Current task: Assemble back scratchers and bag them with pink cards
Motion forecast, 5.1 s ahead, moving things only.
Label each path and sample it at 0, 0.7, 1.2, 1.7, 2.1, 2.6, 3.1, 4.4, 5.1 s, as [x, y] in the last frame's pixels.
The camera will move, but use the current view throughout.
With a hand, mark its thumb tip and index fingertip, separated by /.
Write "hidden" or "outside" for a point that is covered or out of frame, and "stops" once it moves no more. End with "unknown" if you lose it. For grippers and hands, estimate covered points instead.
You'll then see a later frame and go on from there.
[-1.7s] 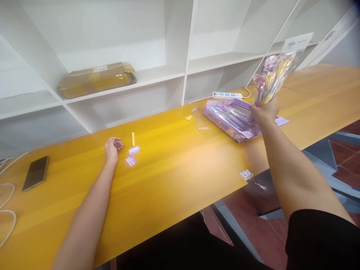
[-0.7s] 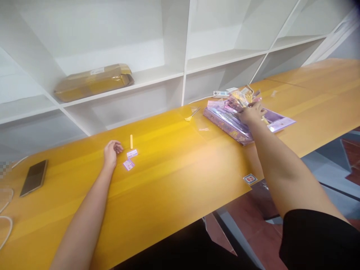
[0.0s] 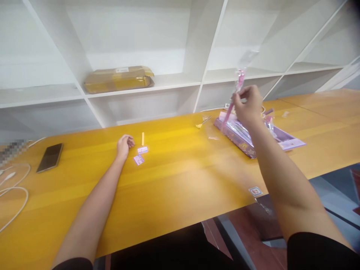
pink back scratcher in clear bag: [235, 99] [133, 193] [130, 196] [141, 195] [157, 206] [155, 212] stops
small pink card: [139, 160] [139, 160] [145, 165] [150, 155] [152, 164] [152, 166] [159, 153] [151, 162] [150, 168]
left hand: [128, 137]/[131, 138] [131, 165]/[129, 169] [129, 164]/[131, 163] [138, 163]/[136, 162] [150, 169]/[149, 166] [153, 176]/[154, 170] [153, 179]/[153, 160] [140, 172]/[150, 159] [141, 173]/[151, 158]
right hand: [232, 98]/[235, 97] [143, 164]/[143, 156] [145, 173]/[143, 163] [150, 157]/[152, 157] [153, 170]/[154, 170] [155, 168]/[157, 167] [157, 154]/[157, 155] [154, 160]/[154, 160] [157, 164]/[153, 165]

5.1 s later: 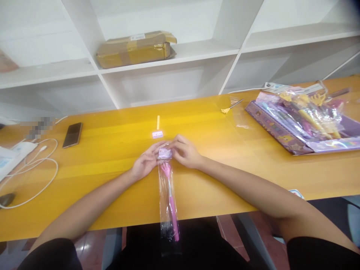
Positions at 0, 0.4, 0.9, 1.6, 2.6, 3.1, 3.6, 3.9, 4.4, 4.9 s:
pink back scratcher in clear bag: [170, 201] [170, 201] [169, 206] [168, 211] [320, 83] [304, 114] [300, 120] stops
small pink card: [165, 153] [165, 153] [166, 157] [165, 161] hidden hidden hidden hidden hidden hidden
yellow claw with telescopic metal shaft: [230, 107] [230, 107] [230, 107] [230, 107] [230, 107] [230, 107] [223, 108] [207, 98] [151, 122] [134, 124]
yellow handle grip: [158, 122] [158, 122] [158, 122] [158, 122] [158, 122] [158, 122] [158, 122] [158, 122] [154, 133] [149, 143]
left hand: [155, 158]/[165, 142] [159, 158]/[165, 141] [166, 160]/[167, 150] [168, 162]/[166, 154] [160, 155]/[161, 146] [163, 158]/[165, 152] [163, 163]/[167, 159] [163, 165]/[168, 159] [164, 164]/[167, 159] [151, 149]/[151, 148]
right hand: [173, 150]/[167, 150] [170, 147]/[168, 138] [170, 158]/[167, 158] [166, 161]/[161, 149] [315, 66]/[333, 47] [282, 109]/[292, 104] [231, 109]/[225, 109] [216, 101]/[214, 101] [154, 125]/[161, 126] [156, 108]/[174, 114]

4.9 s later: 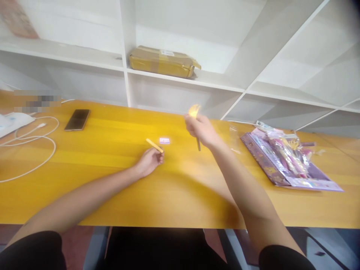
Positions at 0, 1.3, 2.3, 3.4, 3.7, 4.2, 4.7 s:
yellow claw with telescopic metal shaft: [196, 125] [208, 119] [201, 119] [194, 123] [192, 125] [182, 132] [176, 138]
yellow handle grip: [154, 146] [158, 144] [149, 142] [146, 144] stops
left hand: [160, 151]/[160, 150] [160, 143]/[159, 149] [156, 139]/[156, 146] [152, 140]/[151, 144] [151, 140]/[150, 144] stops
right hand: [181, 116]/[194, 125] [204, 96]/[193, 115] [196, 100]/[188, 116] [186, 106]/[182, 122] [185, 108]/[182, 124] [172, 125]/[166, 138] [168, 132]/[163, 145]

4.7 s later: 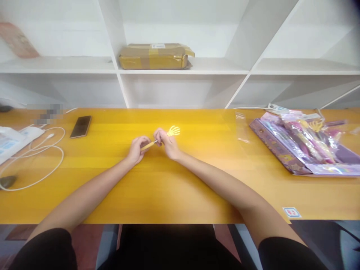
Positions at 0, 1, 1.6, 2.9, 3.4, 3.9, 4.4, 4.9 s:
yellow claw with telescopic metal shaft: [165, 136] [170, 135] [170, 135] [190, 126] [188, 123] [177, 119] [173, 124] [171, 123]
yellow handle grip: [147, 146] [156, 144] [156, 145] [127, 133] [128, 125] [162, 125] [159, 126] [154, 121]
left hand: [147, 140]/[148, 144] [156, 144]/[158, 144] [162, 144]/[161, 147] [125, 129]/[125, 134] [120, 120]/[123, 123] [152, 120]/[155, 123] [156, 120]/[152, 123] [148, 114]/[149, 119]
right hand: [161, 130]/[160, 144] [168, 128]/[162, 139] [175, 122]/[170, 133] [235, 118]/[233, 119] [230, 122]/[228, 119] unknown

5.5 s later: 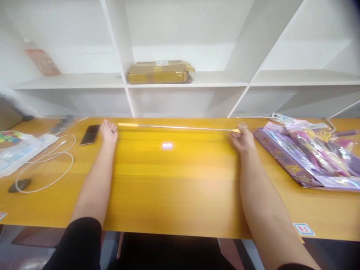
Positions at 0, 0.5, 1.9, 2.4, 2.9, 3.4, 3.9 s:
yellow claw with telescopic metal shaft: [190, 128] [185, 136] [174, 133] [173, 131] [177, 130] [174, 130] [177, 128]
yellow handle grip: [128, 124] [124, 145] [158, 133] [158, 128] [161, 130] stops
left hand: [107, 116]/[108, 123] [119, 118]/[126, 125] [154, 125]/[151, 130] [154, 122]/[151, 128] [156, 124]/[154, 129] stops
right hand: [236, 122]/[243, 127] [231, 124]/[238, 128] [179, 126]/[184, 134] [178, 125]/[180, 132] [182, 123]/[185, 132] [178, 125]/[184, 133] [182, 122]/[189, 132]

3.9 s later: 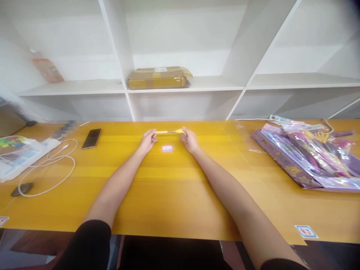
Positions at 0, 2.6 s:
left hand: [157, 127]/[153, 133] [148, 122]/[150, 127]
right hand: [182, 126]/[189, 135] [195, 123]/[189, 133]

